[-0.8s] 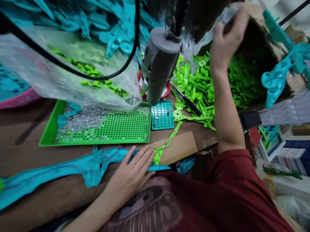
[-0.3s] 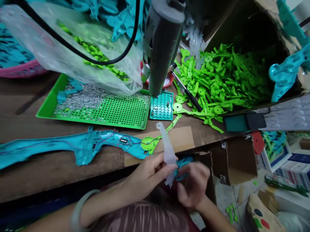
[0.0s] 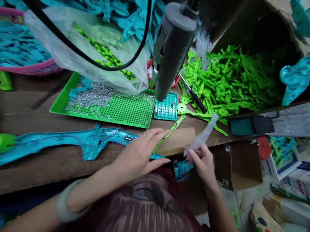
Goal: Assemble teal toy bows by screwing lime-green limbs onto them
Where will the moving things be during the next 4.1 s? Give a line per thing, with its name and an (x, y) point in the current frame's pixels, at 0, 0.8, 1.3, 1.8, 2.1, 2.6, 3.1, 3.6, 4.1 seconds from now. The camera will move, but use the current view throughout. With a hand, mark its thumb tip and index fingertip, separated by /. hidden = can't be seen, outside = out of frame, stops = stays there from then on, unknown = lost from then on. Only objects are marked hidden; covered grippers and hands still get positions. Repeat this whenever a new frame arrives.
translucent white plastic limb insert: (202, 137) (170, 134) (169, 139) stops
lime-green bow limb half with round end: (196, 114) (196, 114) (196, 114) (196, 112) (162, 158) (165, 133) (166, 135) (167, 133) (164, 141)
left hand: (169, 158)/(171, 136) (155, 155)/(161, 144) (155, 156)/(161, 145) (153, 159)/(161, 146) (140, 168)/(146, 149) (154, 147)/(149, 128) (140, 152)/(142, 135) (145, 157)/(155, 149) (138, 160)/(155, 154)
right hand: (187, 151)/(187, 151) (164, 140)/(173, 135) (173, 135)/(179, 123) (204, 112)/(201, 113) (178, 154)/(175, 148) (153, 163)/(150, 139) (154, 157)/(154, 141) (153, 157)/(153, 141) (186, 122)/(187, 120)

